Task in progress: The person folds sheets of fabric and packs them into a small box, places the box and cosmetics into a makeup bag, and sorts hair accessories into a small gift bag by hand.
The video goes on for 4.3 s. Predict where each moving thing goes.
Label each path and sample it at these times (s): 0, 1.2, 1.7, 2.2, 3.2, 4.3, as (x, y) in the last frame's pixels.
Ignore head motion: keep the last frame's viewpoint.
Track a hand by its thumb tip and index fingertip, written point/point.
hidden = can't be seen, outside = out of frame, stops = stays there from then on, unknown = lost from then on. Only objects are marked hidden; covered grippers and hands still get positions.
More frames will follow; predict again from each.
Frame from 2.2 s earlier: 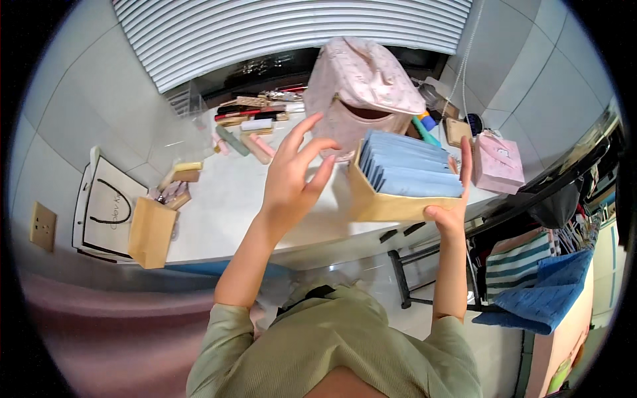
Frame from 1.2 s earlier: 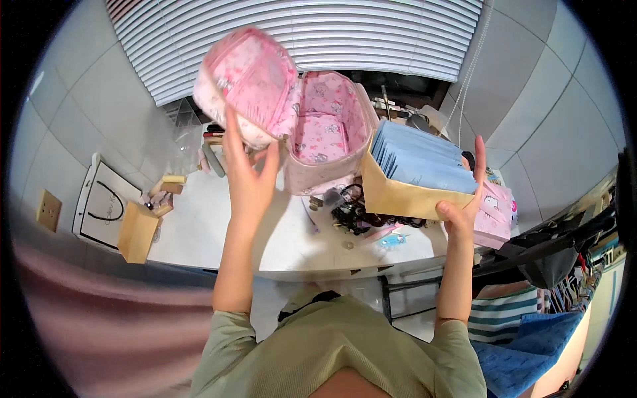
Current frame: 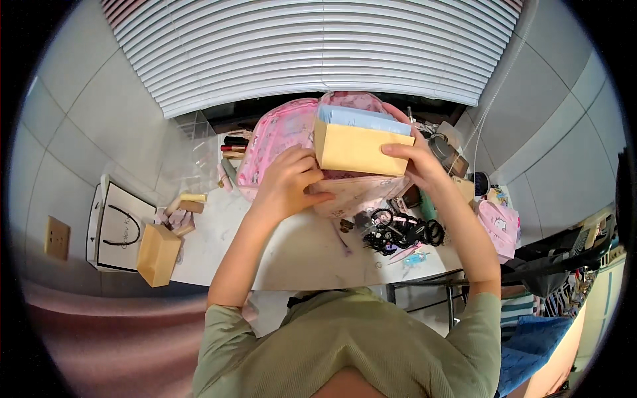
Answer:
tan box of blue sheets: (363, 142) (346, 170) (352, 167) stops
pink makeup bag: (343, 179) (348, 151) (342, 149) stops
teal cosmetic tube: (427, 206) (427, 206) (427, 206) (431, 205) (442, 195) (391, 165)
left hand: (323, 199)/(320, 178) (326, 195)/(316, 182) (363, 208)/(376, 188) (414, 209)/(422, 199) (421, 198)/(428, 177) (373, 175)/(370, 153)
right hand: (380, 151)/(382, 106) (370, 187)/(357, 165) (459, 171)/(453, 160) (421, 217)/(432, 207) (467, 195)/(460, 194) (411, 175)/(413, 156)

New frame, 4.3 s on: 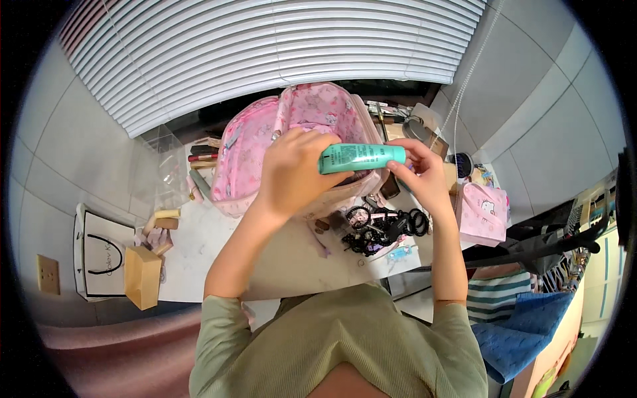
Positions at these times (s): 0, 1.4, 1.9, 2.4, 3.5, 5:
teal cosmetic tube: (360, 157) (414, 191) stops
small pink gift bag: (483, 214) (494, 222) (487, 216) (457, 227) (277, 253) (277, 253)
left hand: (342, 170)/(336, 148) (436, 236)/(449, 207) (452, 226)/(464, 202) (403, 240)/(408, 213) (271, 266)/(236, 238) (349, 247)/(349, 242)
right hand: (385, 165)/(385, 145) (474, 212)/(484, 197) (472, 236)/(499, 220) (448, 246)/(494, 219) (286, 278)/(314, 232) (382, 254)/(379, 249)

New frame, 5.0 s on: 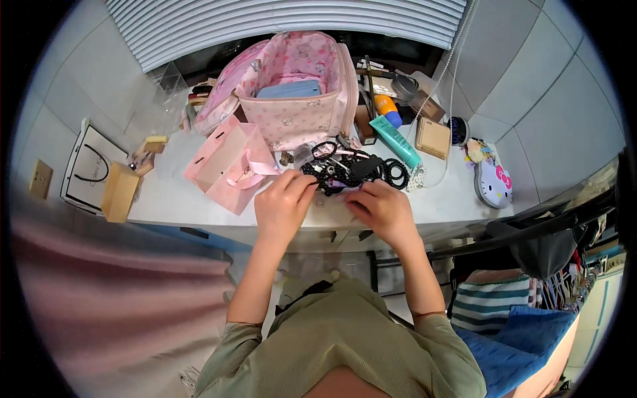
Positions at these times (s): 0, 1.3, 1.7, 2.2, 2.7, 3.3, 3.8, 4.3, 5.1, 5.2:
small black hair tie: (317, 184) (233, 175) stops
black spiral hair tie: hidden hidden hidden hidden (330, 176) (329, 177) (329, 179) (256, 147) (225, 180) (221, 184)
purple hair clip: (338, 184) (338, 184) (338, 184) (338, 184) (339, 184) (352, 182) (363, 182) (337, 151) (241, 169) (241, 169)
left hand: (313, 187)/(313, 180) (205, 165)/(199, 145) (232, 196)/(232, 178) (310, 205)/(312, 193) (322, 196)/(332, 181) (322, 194)/(322, 185) (319, 197)/(317, 189) (246, 168)/(240, 157) (228, 191)/(220, 178) (245, 207)/(237, 197)
right hand: (352, 206)/(349, 199) (242, 140)/(240, 124) (294, 144)/(289, 129) (373, 173)/(370, 163) (349, 198)/(347, 183) (355, 190)/(358, 178) (369, 182)/(374, 169) (346, 155)/(351, 142) (303, 157)/(304, 131) (319, 163)/(322, 141)

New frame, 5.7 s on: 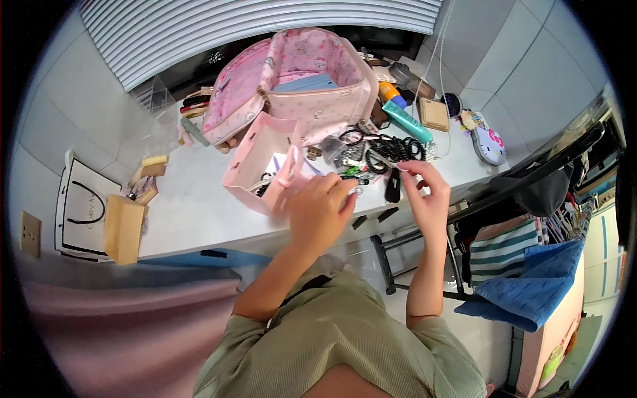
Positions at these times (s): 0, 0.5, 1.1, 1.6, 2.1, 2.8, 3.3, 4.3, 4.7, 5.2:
black spiral hair tie: (378, 160) (378, 160) (378, 156) (386, 148) (388, 145) (316, 125) (267, 170) stops
small silver hair ornament: hidden hidden hidden (366, 170) (368, 167) (270, 153) hidden hidden hidden hidden
left hand: (352, 196)/(353, 185) (362, 187)/(362, 179) (363, 182)/(361, 170) (368, 178)/(367, 168) (370, 172)/(367, 163) (271, 168)/(263, 153) (256, 176)/(250, 149) (345, 190)/(343, 178) (350, 197)/(348, 185) (350, 195)/(348, 188)
right hand: (407, 173)/(404, 163) (381, 182)/(381, 171) (376, 173)/(379, 166) (385, 158)/(387, 151) (388, 153)/(383, 148) (330, 137)/(324, 129) (304, 152)/(307, 134) (391, 203)/(394, 192) (389, 210)/(389, 196) (391, 200)/(393, 191)

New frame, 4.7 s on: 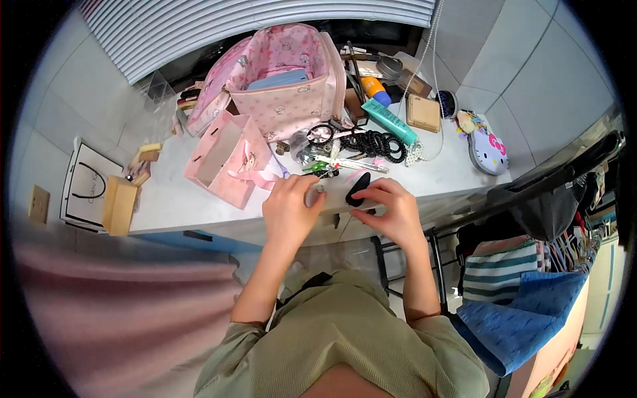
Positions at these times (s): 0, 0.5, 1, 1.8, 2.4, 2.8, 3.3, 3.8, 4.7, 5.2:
black teardrop hair clip: (358, 189) (359, 186) (335, 185) hidden hidden hidden hidden hidden hidden hidden
small round metal hair clip: (320, 188) (319, 188) (300, 197) hidden hidden hidden hidden hidden hidden hidden
black spiral hair tie: hidden hidden hidden hidden hidden (355, 143) (355, 143) (354, 143) (325, 137) (219, 141)
long silver hair clip: (365, 166) (365, 166) (365, 166) (365, 166) (365, 166) (365, 166) (358, 166) (365, 167) (363, 155) (319, 123)
left hand: (318, 194)/(316, 183) (318, 193)/(315, 185) (301, 203)/(293, 196) (211, 158)/(196, 148) (297, 191)/(293, 177) (320, 177)/(318, 167) (315, 180)/(309, 173) (342, 155)/(345, 142) (319, 157)/(316, 148) (213, 163)/(206, 152)
right hand: (357, 213)/(358, 197) (362, 203)/(361, 192) (341, 200)/(340, 190) (242, 145)/(238, 127) (350, 154)/(348, 145) (382, 171)/(382, 163) (378, 175)/(380, 164) (377, 175)/(378, 166) (377, 164)/(381, 154) (305, 129)/(305, 114)

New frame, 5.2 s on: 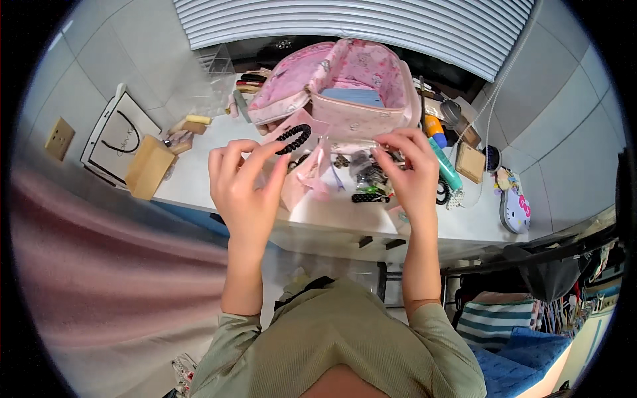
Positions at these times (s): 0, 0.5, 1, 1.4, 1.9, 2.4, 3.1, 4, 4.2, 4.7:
black spiral hair tie: (293, 139) (288, 177) (288, 177) (288, 177) hidden hidden hidden hidden hidden hidden
long silver hair clip: (388, 150) (344, 160) (301, 170) (301, 170) hidden hidden hidden hidden hidden hidden
black spiral hair tie: hidden hidden hidden (436, 184) (437, 192) (435, 190) (407, 177) (297, 163) stops
left hand: (281, 159)/(279, 147) (261, 161)/(245, 158) (350, 239)/(346, 233) (375, 225)/(379, 218) (380, 200)/(389, 191) (380, 201)/(381, 191) (373, 197)/(375, 192) (283, 160)/(273, 140) (297, 170)/(292, 153) (367, 210)/(370, 200)
right hand: (376, 152)/(380, 139) (323, 136)/(322, 103) (371, 171)/(370, 156) (427, 202)/(429, 191) (432, 205)/(440, 198) (429, 203)/(434, 197) (402, 197)/(406, 186) (312, 147)/(319, 127) (330, 152)/(335, 138) (383, 177)/(386, 166)

